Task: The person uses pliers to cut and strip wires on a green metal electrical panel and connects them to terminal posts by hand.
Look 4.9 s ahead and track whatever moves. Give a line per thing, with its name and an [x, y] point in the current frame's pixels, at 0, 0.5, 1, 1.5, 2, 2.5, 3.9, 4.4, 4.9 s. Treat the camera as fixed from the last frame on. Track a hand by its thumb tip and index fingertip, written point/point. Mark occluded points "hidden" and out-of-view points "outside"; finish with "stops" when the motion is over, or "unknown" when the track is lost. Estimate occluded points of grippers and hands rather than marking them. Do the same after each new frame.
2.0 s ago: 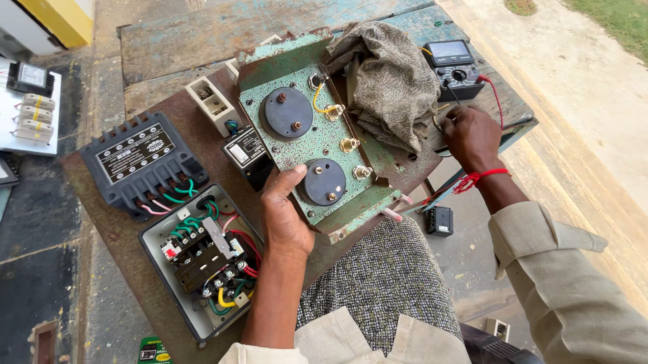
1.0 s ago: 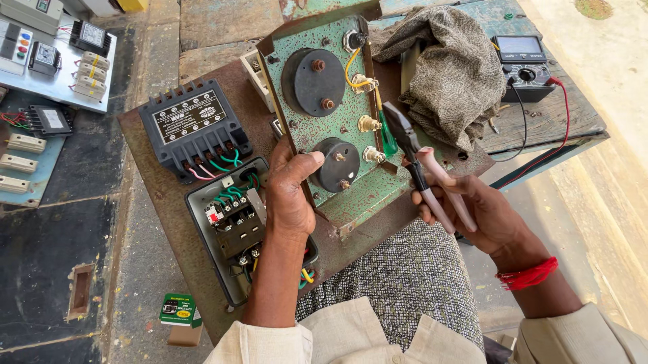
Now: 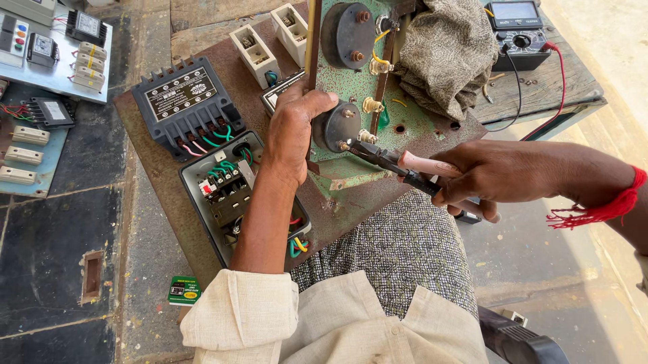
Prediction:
green metal electrical panel: [349, 89] [353, 92] [341, 87] [354, 96] [349, 93] [303, 77] [314, 86] [315, 85] [320, 86]
pliers with pink handles: [410, 170] [410, 173] [401, 168] [398, 168] [396, 170] [412, 146] [404, 156] stops
left hand: [329, 97]/[339, 84] [334, 106]/[343, 89] [322, 95]/[329, 86] [338, 107]/[345, 87] [329, 103]/[336, 84] [285, 91]/[294, 74] [300, 101]/[306, 75] [300, 101]/[307, 81] [304, 102]/[312, 83]
right hand: [442, 200]/[445, 202] [440, 215]/[448, 222] [431, 196]/[428, 180] [439, 189]/[438, 167] [424, 204]/[434, 186] [428, 176]/[424, 150] [332, 143]/[338, 138] [341, 143]/[347, 134] [339, 142]/[344, 138]

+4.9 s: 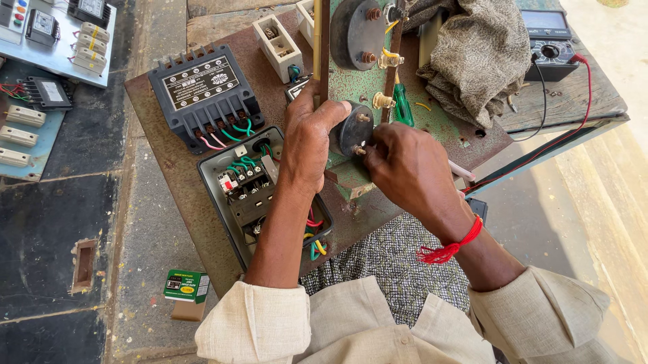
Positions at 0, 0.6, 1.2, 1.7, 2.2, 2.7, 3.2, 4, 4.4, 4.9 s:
left hand: [342, 106]/[349, 87] [342, 108]/[347, 83] [340, 106]/[346, 81] [338, 108]/[345, 83] [334, 105]/[340, 81] [333, 104]/[340, 82] [331, 105]/[340, 80] [331, 104]/[340, 81] [330, 104]/[337, 81] [326, 103]/[334, 79]
right hand: [371, 150]/[376, 146] [371, 154]/[377, 151] [370, 153]/[377, 143] [370, 151]/[375, 147] [369, 147]/[377, 150] [370, 150]/[375, 151] [371, 151]/[376, 150] [380, 145]/[383, 136] [376, 153]/[380, 145] [398, 132]/[391, 134]

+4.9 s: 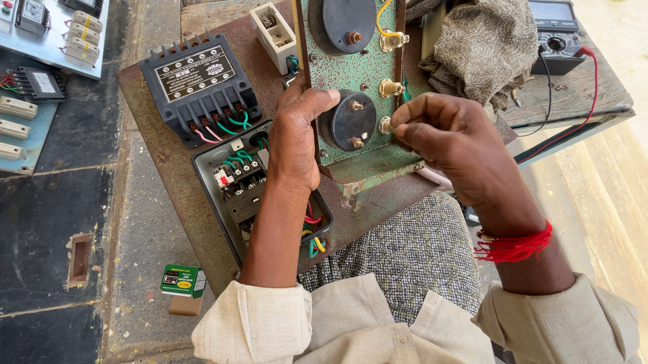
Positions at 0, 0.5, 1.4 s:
green metal electrical panel: [352, 81] [353, 81] [370, 86]
left hand: [326, 96]/[334, 71] [327, 99]/[333, 70] [349, 118]/[354, 95]
right hand: [400, 128]/[392, 130] [374, 147]/[383, 140] [540, 91]/[537, 104]

